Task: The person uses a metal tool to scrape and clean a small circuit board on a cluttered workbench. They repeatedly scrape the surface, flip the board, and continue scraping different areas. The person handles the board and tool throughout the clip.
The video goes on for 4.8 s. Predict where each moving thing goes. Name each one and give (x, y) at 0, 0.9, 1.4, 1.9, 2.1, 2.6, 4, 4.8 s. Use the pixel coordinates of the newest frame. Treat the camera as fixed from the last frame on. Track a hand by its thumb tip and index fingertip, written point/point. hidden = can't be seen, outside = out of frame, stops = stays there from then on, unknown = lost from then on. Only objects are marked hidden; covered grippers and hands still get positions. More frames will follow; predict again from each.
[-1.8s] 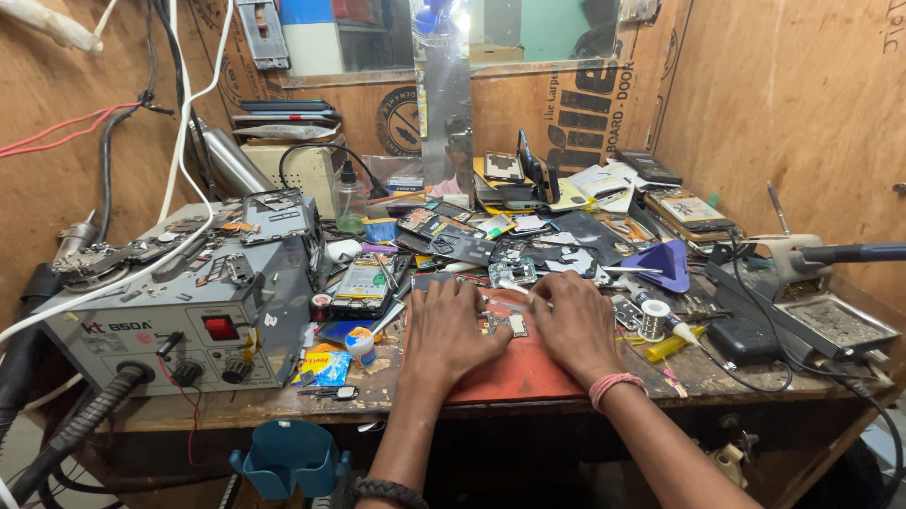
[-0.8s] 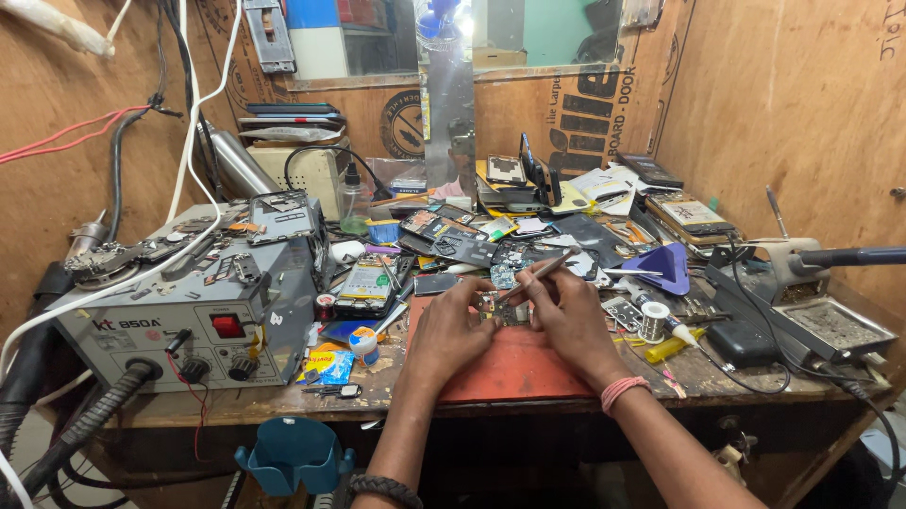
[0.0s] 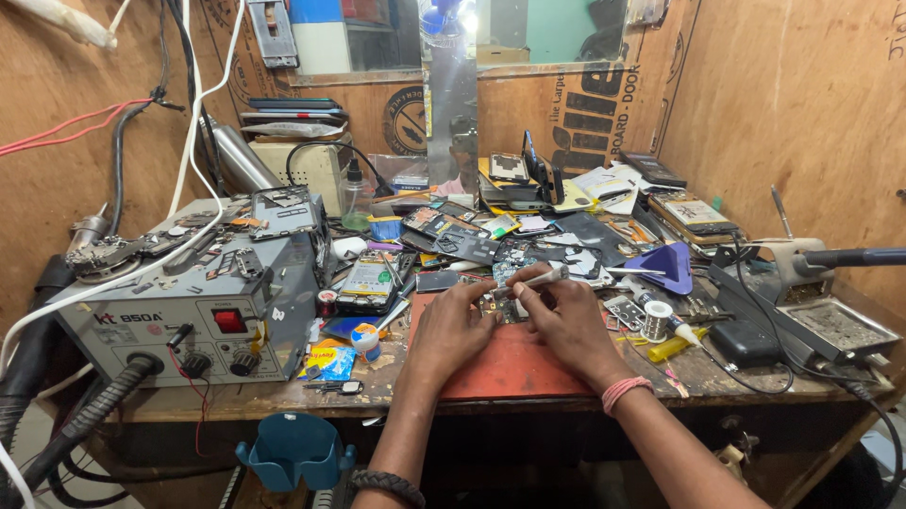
metal scraping tool: (529, 283) (541, 285) (537, 285) (537, 287) (539, 285) (539, 286) (535, 286) (515, 297)

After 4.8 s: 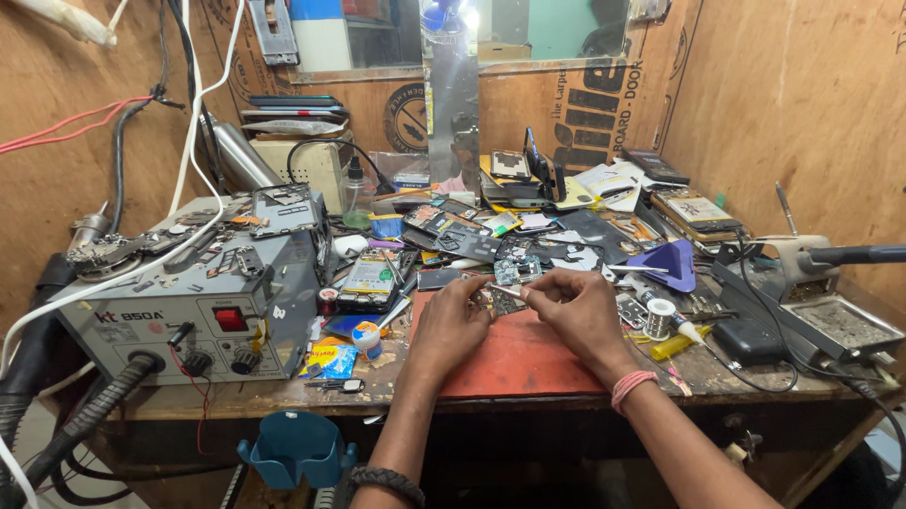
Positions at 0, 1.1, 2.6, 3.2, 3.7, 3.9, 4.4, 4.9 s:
metal scraping tool: (518, 294) (515, 305) (549, 268) (537, 287) stops
right hand: (523, 291)/(526, 293) (522, 306)/(528, 309) (529, 277)/(524, 292) (515, 300)/(506, 300) stops

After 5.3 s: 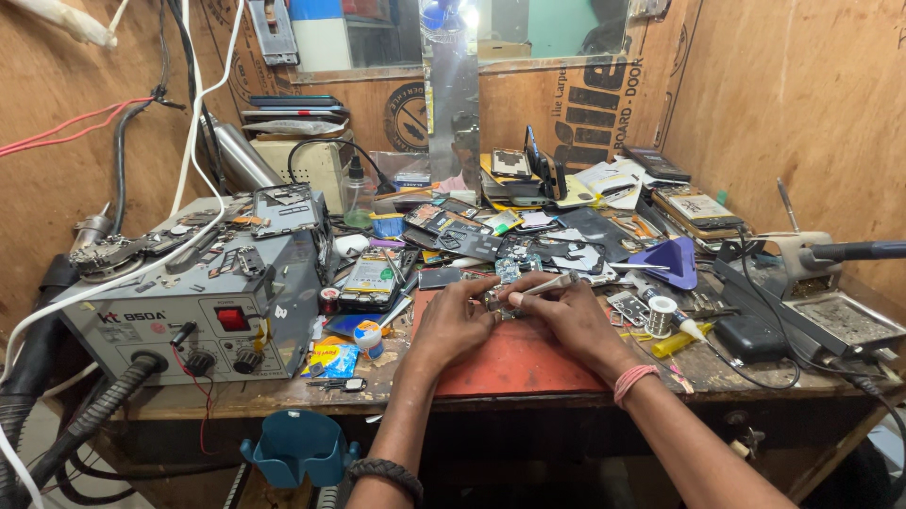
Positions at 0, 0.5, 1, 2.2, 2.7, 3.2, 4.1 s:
metal scraping tool: (538, 288) (540, 287) (555, 277) (554, 286) (557, 282) (547, 286) (548, 285)
right hand: (515, 300)/(507, 300) (516, 292)/(506, 293) (532, 279)/(524, 278) (535, 294)/(521, 292) (540, 288)/(532, 287) (525, 292)/(516, 291) (525, 292)/(514, 290)

